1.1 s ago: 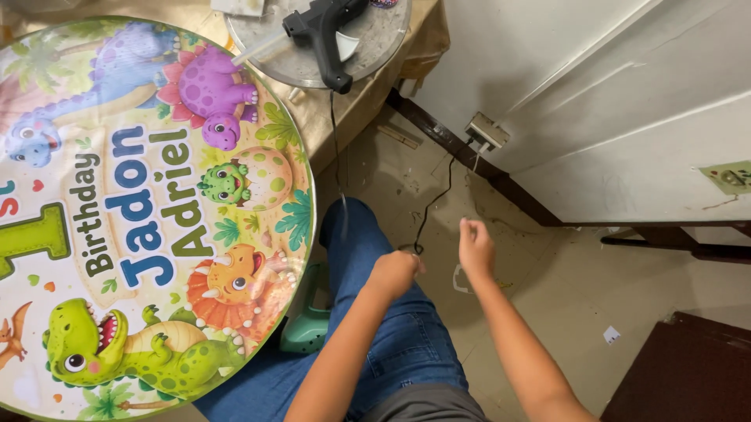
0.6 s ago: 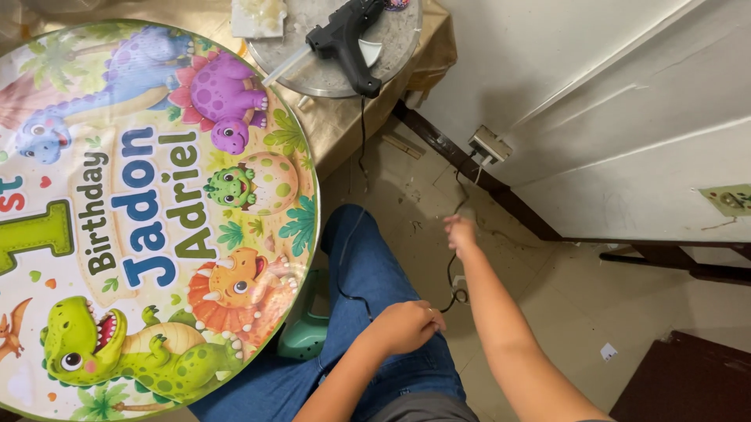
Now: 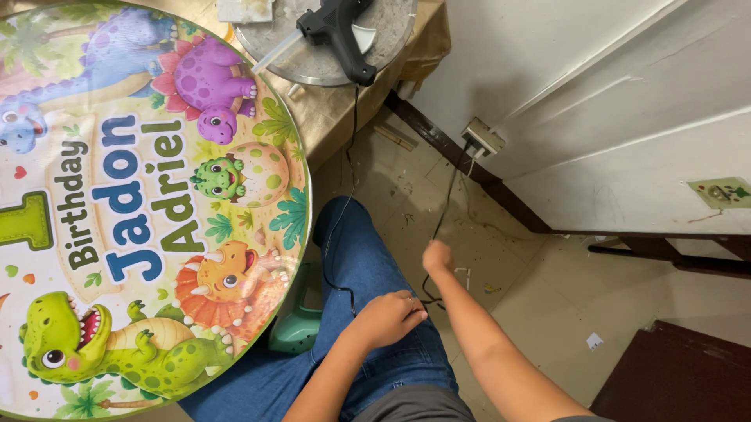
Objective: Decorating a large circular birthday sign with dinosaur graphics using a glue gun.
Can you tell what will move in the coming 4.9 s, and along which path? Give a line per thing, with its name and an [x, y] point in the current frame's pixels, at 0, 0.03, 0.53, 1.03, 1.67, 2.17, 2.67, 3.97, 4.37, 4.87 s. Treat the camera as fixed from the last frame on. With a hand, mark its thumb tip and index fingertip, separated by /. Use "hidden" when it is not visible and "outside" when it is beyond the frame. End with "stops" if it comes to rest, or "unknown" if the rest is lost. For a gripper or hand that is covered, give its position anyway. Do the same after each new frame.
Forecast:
black glue gun power cord: [429, 300] [430, 302] [437, 301] [438, 294] [471, 164] [216, 221] [216, 221] [216, 221] [434, 119] [445, 90]
left hand: [424, 315]/[422, 313] [424, 315]/[421, 314] [423, 313]/[420, 311] [418, 304]/[429, 300] [273, 326]/[272, 329] [308, 311]/[311, 308] [299, 301]/[301, 295] [182, 373]/[170, 366] [190, 370]/[179, 362] [209, 342]/[197, 333]
right hand: [427, 246]/[427, 251] [423, 252]/[423, 256] [430, 243]/[429, 250] [455, 217]/[449, 211] outside outside [426, 183]/[441, 162] [428, 133]/[434, 118] [488, 22]/[489, 23] [477, 50]/[488, 53]

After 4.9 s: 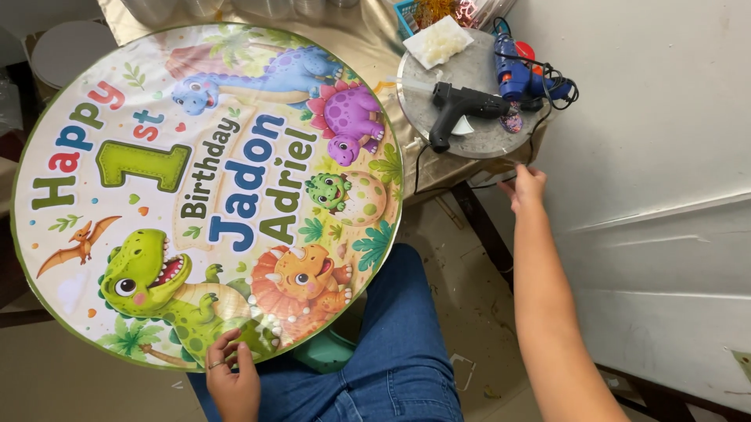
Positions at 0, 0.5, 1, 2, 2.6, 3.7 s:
round dinosaur birthday sign: [209, 197] [209, 197] [209, 197] [232, 192] [195, 197] [211, 202]
black glue gun power cord: [505, 181] [489, 187] stops
left hand: [243, 343]/[235, 331] [257, 342]/[251, 327] [325, 314]/[309, 288] [196, 353]/[195, 343] [142, 355]/[111, 326] outside/[108, 393]
right hand: [520, 161]/[526, 166] [385, 280]/[386, 261] [357, 337]/[352, 298] [396, 249]/[394, 246] [378, 223]/[372, 202] [385, 234]/[381, 227]

